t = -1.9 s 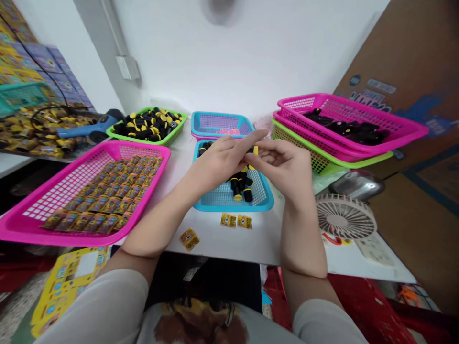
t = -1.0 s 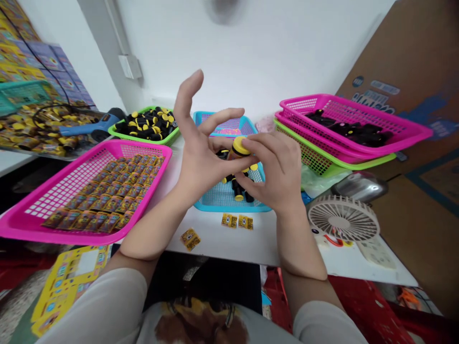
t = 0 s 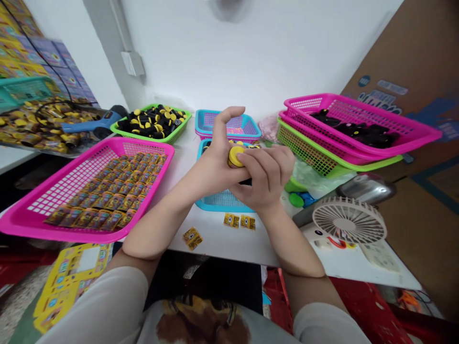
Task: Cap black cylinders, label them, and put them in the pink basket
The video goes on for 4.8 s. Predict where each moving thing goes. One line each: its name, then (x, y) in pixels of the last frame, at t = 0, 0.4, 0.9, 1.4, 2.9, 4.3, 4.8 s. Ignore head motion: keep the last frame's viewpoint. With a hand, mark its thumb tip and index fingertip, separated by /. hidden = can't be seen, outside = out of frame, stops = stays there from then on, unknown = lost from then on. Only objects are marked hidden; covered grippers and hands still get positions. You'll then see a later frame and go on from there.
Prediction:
black cylinder with yellow cap and label: (237, 158) (231, 177) (242, 173) (235, 178) hidden hidden hidden
black cylinder with yellow cap: hidden hidden hidden hidden (252, 181) (295, 131) (273, 145)
yellow printed label sleeve: (192, 238) (192, 238) (192, 238) (192, 238) hidden (261, 150) (251, 148)
left hand: (257, 173)/(247, 112) (253, 205)/(274, 136) (264, 180)/(262, 117) (249, 197)/(264, 155) (195, 260)/(203, 241) (250, 151)/(257, 104) (243, 145)/(259, 83)
right hand: (226, 175)/(229, 155) (235, 191)/(226, 186) (241, 183)/(230, 184) (237, 187)/(226, 192) (246, 193)/(247, 188) (312, 126)/(295, 109) (273, 140)/(267, 131)

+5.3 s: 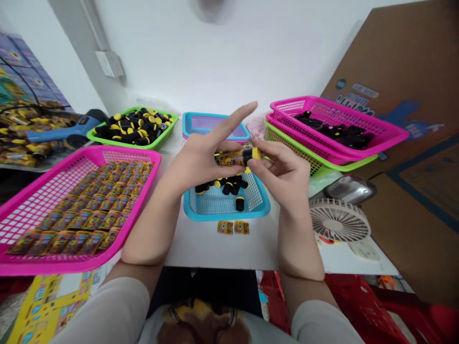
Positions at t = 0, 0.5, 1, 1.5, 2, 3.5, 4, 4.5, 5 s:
black cylinder with yellow cap: (247, 156) (249, 154) (242, 155) (239, 165) (244, 180) hidden hidden hidden hidden
yellow printed label sleeve: (241, 159) (242, 161) (238, 161) (234, 171) (240, 191) hidden hidden hidden hidden
yellow printed label sleeve: (225, 227) (225, 227) (225, 227) (225, 227) (225, 227) (225, 227) (216, 242) (209, 248) (215, 243)
yellow printed label sleeve: (242, 227) (242, 227) (242, 227) (242, 227) (242, 227) (243, 226) (239, 231) (251, 246) (235, 242)
right hand: (249, 162)/(249, 146) (264, 155)/(251, 150) (233, 171)/(242, 146) (230, 185)/(237, 160) (243, 190)/(242, 182) (223, 250)/(224, 227) (235, 259)/(237, 234) (260, 264)/(251, 251) (253, 254)/(245, 242)

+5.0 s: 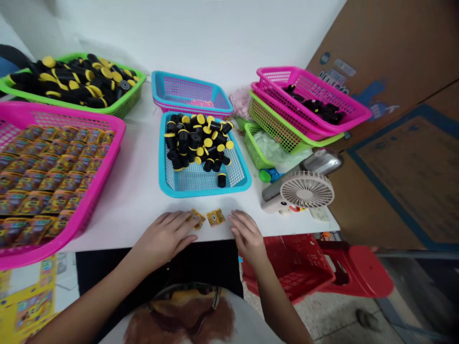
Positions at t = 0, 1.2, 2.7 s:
pink basket of labeled cylinders: (42, 180) (42, 180) outside
left hand: (192, 233)/(197, 220) (176, 231)/(183, 218) outside

